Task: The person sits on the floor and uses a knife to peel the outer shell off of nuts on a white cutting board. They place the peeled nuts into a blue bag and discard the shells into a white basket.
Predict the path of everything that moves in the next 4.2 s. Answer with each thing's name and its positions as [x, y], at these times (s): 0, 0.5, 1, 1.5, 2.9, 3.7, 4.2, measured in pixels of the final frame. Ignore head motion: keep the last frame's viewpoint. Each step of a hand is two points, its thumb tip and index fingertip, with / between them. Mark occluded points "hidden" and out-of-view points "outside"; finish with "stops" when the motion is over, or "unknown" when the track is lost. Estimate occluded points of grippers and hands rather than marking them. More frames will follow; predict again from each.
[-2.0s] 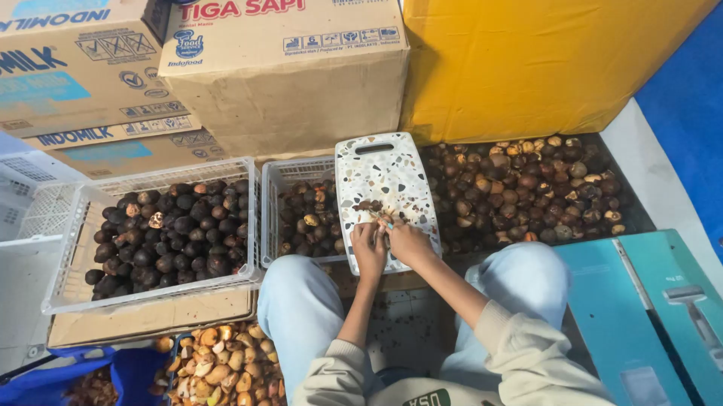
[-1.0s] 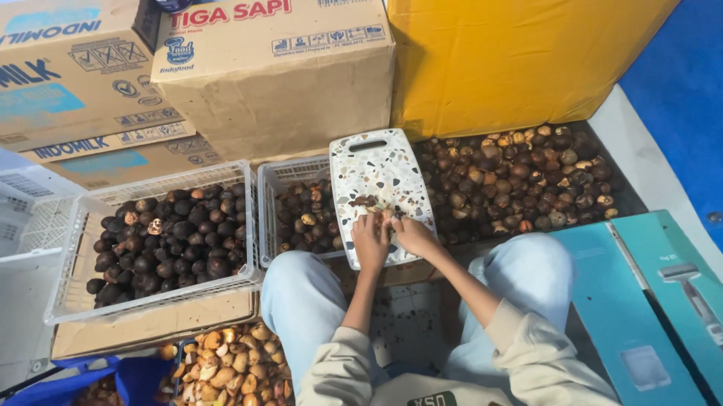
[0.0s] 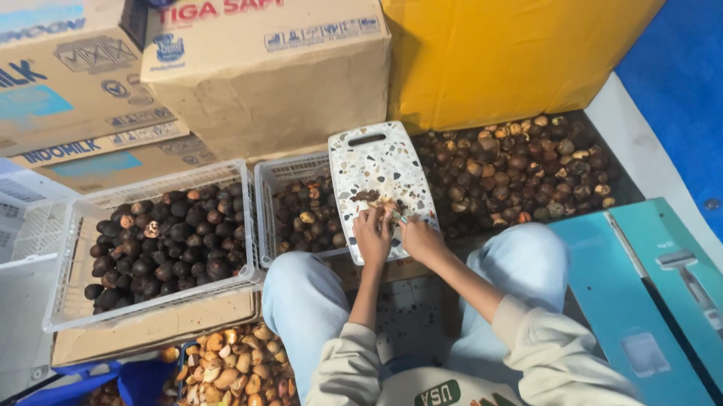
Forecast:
light blue paring knife: [401, 220] [405, 217] [413, 202] [417, 190] [428, 250] [406, 248] [405, 245]
peeled tan nut: [387, 210] [391, 205] [387, 210] [379, 216] [211, 374] hidden hidden
left hand: [391, 214]/[384, 211] [394, 214]/[385, 215] [394, 216]/[379, 205] [379, 222]/[375, 205] [214, 366]/[216, 361] [225, 346]/[191, 344] [239, 351]/[201, 343]
right hand: [400, 223]/[413, 227] [399, 222]/[409, 226] [404, 213]/[415, 215] [413, 201]/[418, 204] [415, 256]/[416, 262] [392, 257]/[394, 262] [393, 256]/[395, 259]

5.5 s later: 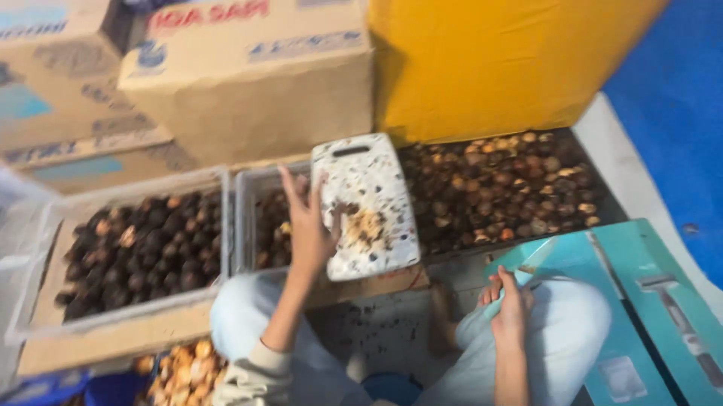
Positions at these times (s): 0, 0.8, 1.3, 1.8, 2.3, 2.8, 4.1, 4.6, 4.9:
light blue paring knife: [524, 270] [622, 218] [574, 160] [594, 158] [569, 162] [589, 153] [425, 174] [408, 178] [401, 189]
brown nut with patchy shell: hidden hidden hidden [565, 173] hidden hidden [405, 186] [390, 192] [381, 198]
left hand: [339, 205]/[324, 175] [466, 283]/[465, 272] [453, 263]/[456, 237] [452, 253]/[459, 236] [449, 249]/[460, 235] [454, 273]/[452, 251] [309, 234]/[312, 236] [306, 240]/[308, 242] [351, 206]/[355, 204]
right hand: [501, 267]/[493, 279] [600, 214]/[587, 222] [565, 164]/[576, 161] [576, 167]/[579, 171] [557, 167]/[569, 168] [571, 151]/[568, 156] [400, 200]/[412, 177] [384, 203]/[397, 184] [371, 215]/[390, 188]

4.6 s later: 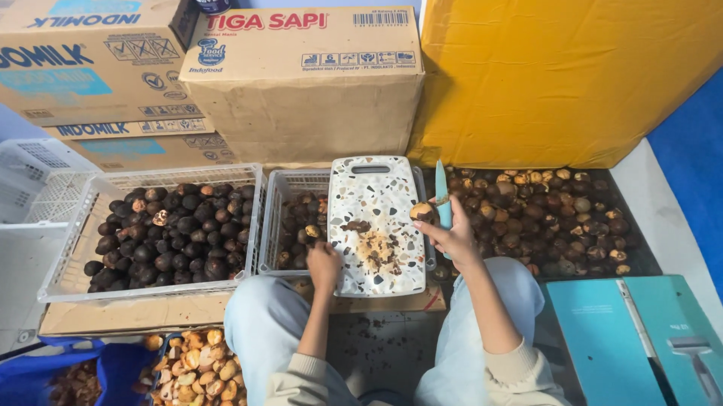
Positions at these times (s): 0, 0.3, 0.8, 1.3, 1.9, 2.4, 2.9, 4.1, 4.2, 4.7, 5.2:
light blue paring knife: [443, 202] [435, 211] [420, 215] [402, 229] [408, 223] [403, 225] [403, 242] [385, 228] [386, 227] [397, 222] [396, 222]
brown nut with patchy shell: [423, 213] [413, 218] [382, 224] [379, 216] [383, 216] [379, 222] [378, 223] [380, 218] stops
left hand: [328, 245]/[329, 247] [382, 222]/[385, 219] [389, 231]/[377, 211] [387, 224]/[373, 205] [380, 222]/[373, 203] [388, 223]/[379, 209] [380, 225]/[369, 206] [380, 222]/[378, 205] [382, 224]/[379, 206] [382, 223]/[376, 200] [387, 227]/[380, 204]
right hand: [415, 223]/[431, 206] [401, 233]/[423, 209] [409, 220]/[405, 225] [406, 229]/[402, 219] [408, 222]/[394, 219] [404, 213]/[390, 229] [401, 225]/[402, 201] [388, 240]/[391, 211] [388, 235]/[389, 205] [398, 233]/[393, 214] [401, 230]/[395, 211]

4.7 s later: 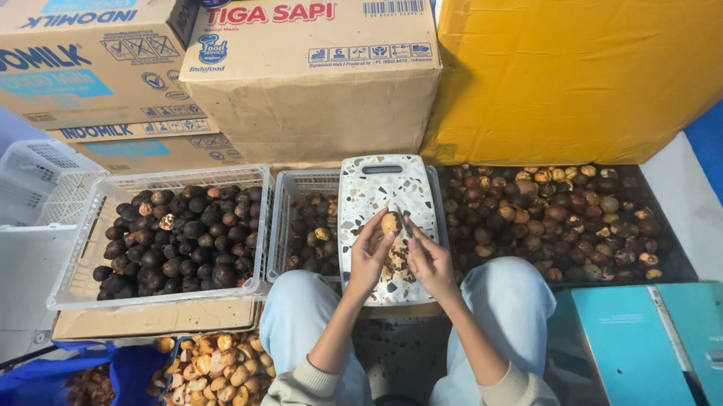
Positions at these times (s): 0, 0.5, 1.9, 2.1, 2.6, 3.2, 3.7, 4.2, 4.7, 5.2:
light blue paring knife: [409, 231] [408, 230] [403, 231] [413, 234] [406, 233] [416, 223] [409, 231] [408, 224] [415, 241] [424, 237]
left hand: [393, 234]/[386, 207] [399, 237]/[391, 212] [395, 237]/[387, 211] [394, 237]/[387, 210] [395, 239]/[389, 213] [400, 242]/[397, 214] [397, 240]/[392, 214] [396, 241]/[394, 215] [378, 229]/[381, 204] [384, 228]/[383, 210]
right hand: [410, 243]/[404, 222] [414, 240]/[407, 219] [407, 244]/[403, 219] [415, 234]/[403, 220] [411, 243]/[405, 218] [421, 232]/[413, 215] [414, 241]/[406, 217] [414, 233]/[405, 220] [412, 240]/[409, 219] [404, 239]/[406, 245]

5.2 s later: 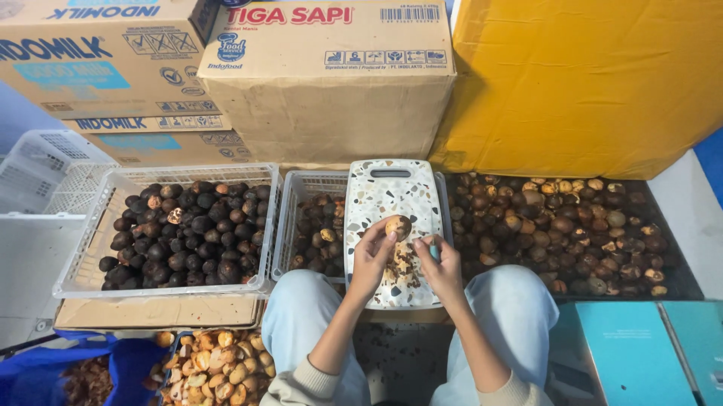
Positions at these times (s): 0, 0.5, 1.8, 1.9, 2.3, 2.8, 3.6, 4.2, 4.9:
light blue paring knife: [433, 242] [407, 243] [415, 250] [427, 243] [423, 241] [403, 233] [409, 230] [419, 252] [426, 240]
left hand: [394, 232]/[393, 214] [396, 233]/[396, 217] [403, 240]/[394, 217] [411, 246]/[403, 220] [399, 236]/[397, 216] [392, 234]/[385, 216] stops
right hand: [413, 244]/[414, 249] [406, 251]/[411, 215] [413, 239]/[405, 229] [415, 239]/[414, 231] [404, 245]/[410, 222] [407, 247]/[409, 220] [413, 246]/[409, 224] [419, 246]/[412, 221] [428, 233]/[417, 221]

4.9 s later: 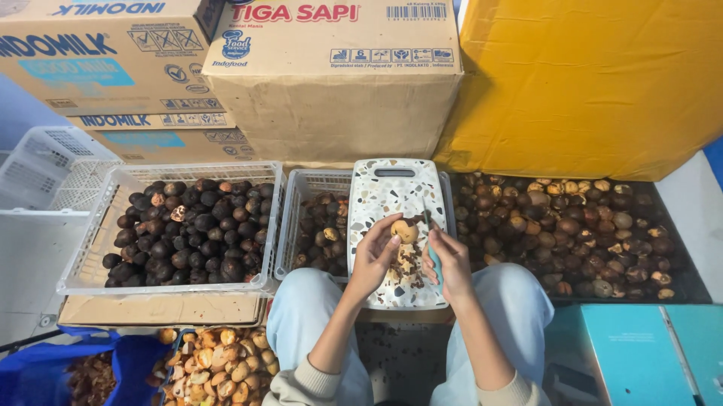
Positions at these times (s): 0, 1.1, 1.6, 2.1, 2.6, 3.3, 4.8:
light blue paring knife: [432, 239] [426, 224] [417, 228] [410, 231] [425, 232] [405, 232] [417, 231]
left hand: [398, 235]/[400, 210] [396, 234]/[399, 214] [405, 240]/[403, 216] [403, 238]/[397, 215] [391, 230]/[398, 210] [399, 238]/[391, 221] [406, 244]/[400, 220]
right hand: [433, 232]/[423, 220] [428, 235]/[424, 220] [422, 239]/[417, 224] [416, 245]/[409, 224] [427, 233]/[420, 214] [411, 250]/[409, 224] [421, 244]/[413, 221]

